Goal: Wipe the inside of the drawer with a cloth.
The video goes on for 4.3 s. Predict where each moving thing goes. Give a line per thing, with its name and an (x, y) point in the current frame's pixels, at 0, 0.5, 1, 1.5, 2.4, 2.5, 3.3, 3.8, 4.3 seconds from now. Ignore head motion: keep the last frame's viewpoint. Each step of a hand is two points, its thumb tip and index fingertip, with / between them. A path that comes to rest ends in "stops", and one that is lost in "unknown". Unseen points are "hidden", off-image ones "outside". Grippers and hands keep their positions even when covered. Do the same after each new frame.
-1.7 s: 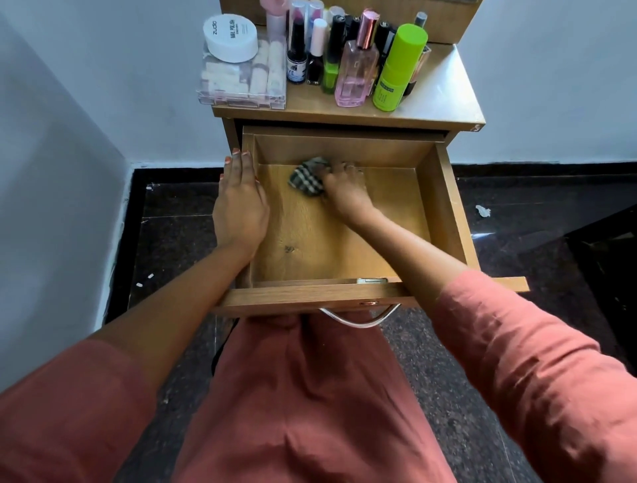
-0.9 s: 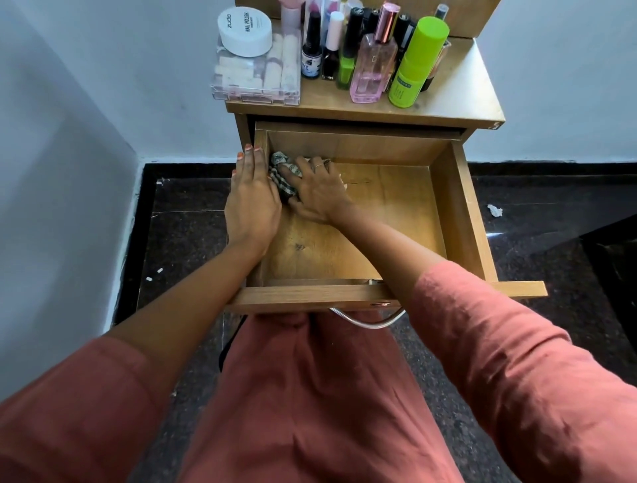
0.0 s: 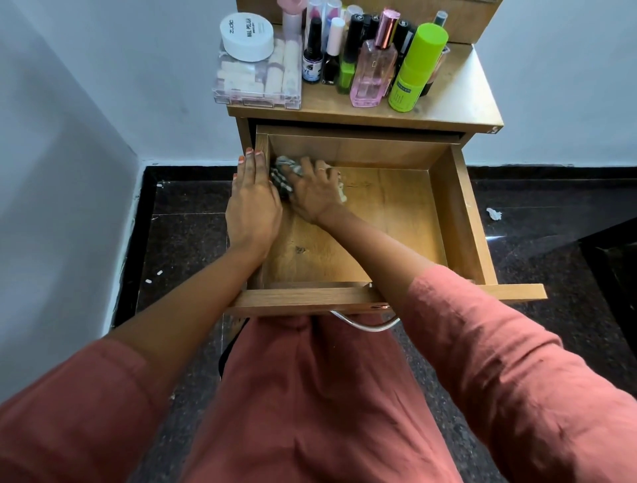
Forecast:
green and white checkered cloth: (286, 175) (338, 179) (388, 183) (390, 183) (284, 174) (283, 175) (283, 171) (278, 197) (278, 186)
right hand: (291, 190)/(287, 158) (348, 185)/(342, 164) (405, 197)/(394, 164) (407, 190)/(396, 169) (294, 185)/(284, 154) (292, 187)/(282, 156) (285, 174)/(277, 163) (275, 197)/(264, 195) (271, 184)/(268, 171)

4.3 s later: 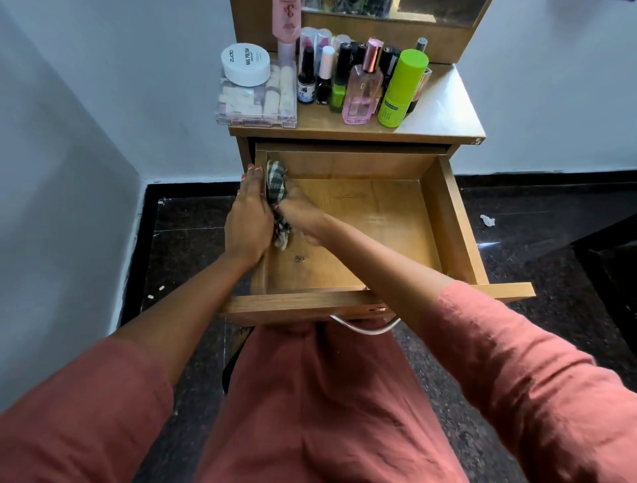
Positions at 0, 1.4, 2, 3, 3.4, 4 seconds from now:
green and white checkered cloth: (278, 199) (277, 257) (277, 261) (296, 254) (301, 280) (384, 275)
right hand: (271, 198)/(267, 185) (278, 255)/(272, 247) (280, 254)/(279, 254) (295, 253)/(279, 244) (302, 287)/(283, 283) (380, 274)/(379, 286)

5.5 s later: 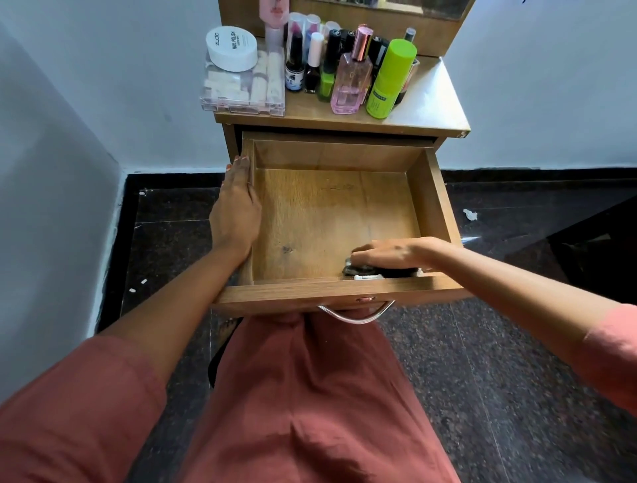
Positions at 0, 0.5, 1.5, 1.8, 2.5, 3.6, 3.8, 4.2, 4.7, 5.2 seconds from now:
green and white checkered cloth: (376, 270) (372, 270) (286, 277) (333, 270) (386, 227) (440, 220) (441, 218) (426, 164) (432, 192) (434, 193)
right hand: (348, 257)/(361, 274) (347, 254)/(348, 264) (261, 267)/(265, 275) (317, 263)/(321, 274) (372, 230)/(378, 222) (429, 257)/(424, 255) (425, 255)/(420, 252) (406, 203)/(403, 196) (414, 227)/(414, 217) (410, 226)/(408, 212)

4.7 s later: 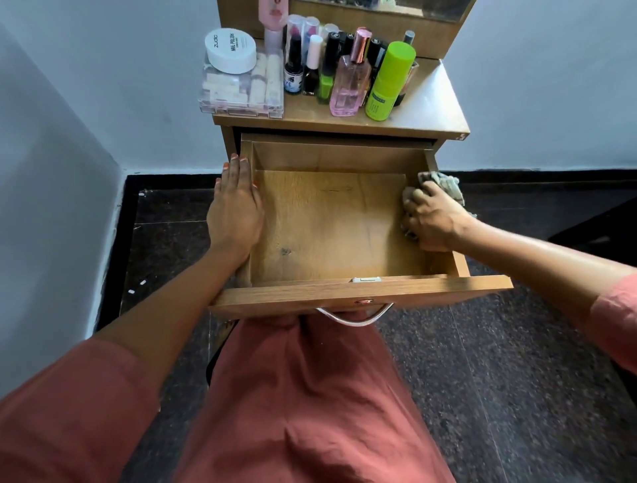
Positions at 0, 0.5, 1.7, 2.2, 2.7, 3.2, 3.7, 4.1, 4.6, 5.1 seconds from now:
green and white checkered cloth: (431, 194) (432, 196) (394, 234) (390, 169) (335, 159) (311, 159) (383, 165) (310, 159) (272, 158) (296, 165)
right hand: (412, 229)/(412, 220) (409, 229)/(407, 214) (384, 229)/(390, 222) (410, 167)/(421, 177) (327, 166)/(356, 151) (309, 168)/(330, 146) (386, 166)/(417, 162) (312, 173)/(327, 143) (270, 202)/(268, 182) (287, 173)/(280, 157)

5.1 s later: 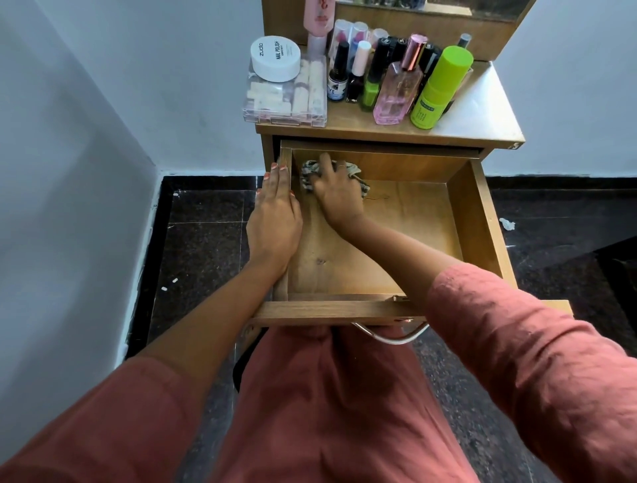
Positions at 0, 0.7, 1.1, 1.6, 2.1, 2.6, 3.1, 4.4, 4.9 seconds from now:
green and white checkered cloth: (333, 173) (363, 172) (330, 167) (305, 156) (328, 178) (307, 164) (327, 179) (288, 159) (289, 182)
left hand: (289, 191)/(281, 162) (290, 191)/(282, 163) (290, 191)/(282, 163) (291, 191)/(283, 162) (291, 190)/(282, 162) (291, 191)/(281, 162) (291, 190)/(281, 161) (289, 193)/(283, 165) (263, 161)/(262, 139)
right hand: (325, 181)/(317, 164) (363, 178)/(361, 167) (333, 183)/(330, 165) (306, 175)/(306, 166) (303, 178)/(300, 158) (312, 167)/(305, 152) (304, 182)/(304, 166) (290, 153)/(284, 135) (293, 194)/(279, 164)

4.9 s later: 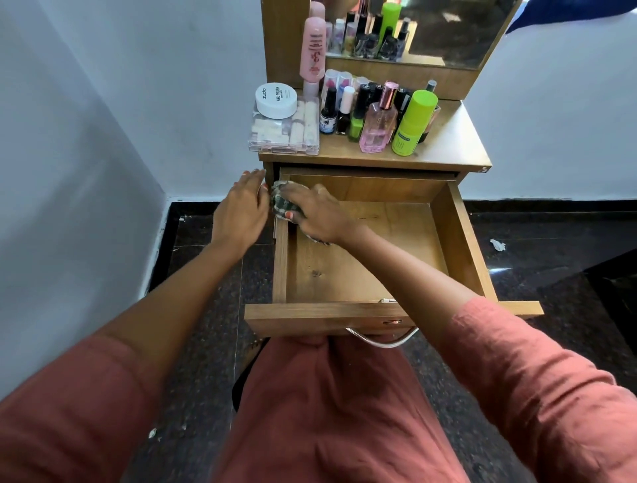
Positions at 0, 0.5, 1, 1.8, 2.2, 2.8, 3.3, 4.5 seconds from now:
green and white checkered cloth: (287, 202) (288, 277) (288, 265) (345, 291) (306, 291) (374, 294) (418, 290) (436, 280)
left hand: (264, 184)/(263, 166) (287, 196)/(289, 175) (293, 199)/(290, 176) (295, 214)/(285, 191) stops
right hand: (290, 213)/(279, 187) (301, 284)/(275, 271) (308, 269)/(276, 270) (357, 290)/(335, 301) (311, 296)/(294, 299) (385, 290)/(357, 305) (429, 297)/(403, 305) (448, 285)/(451, 286)

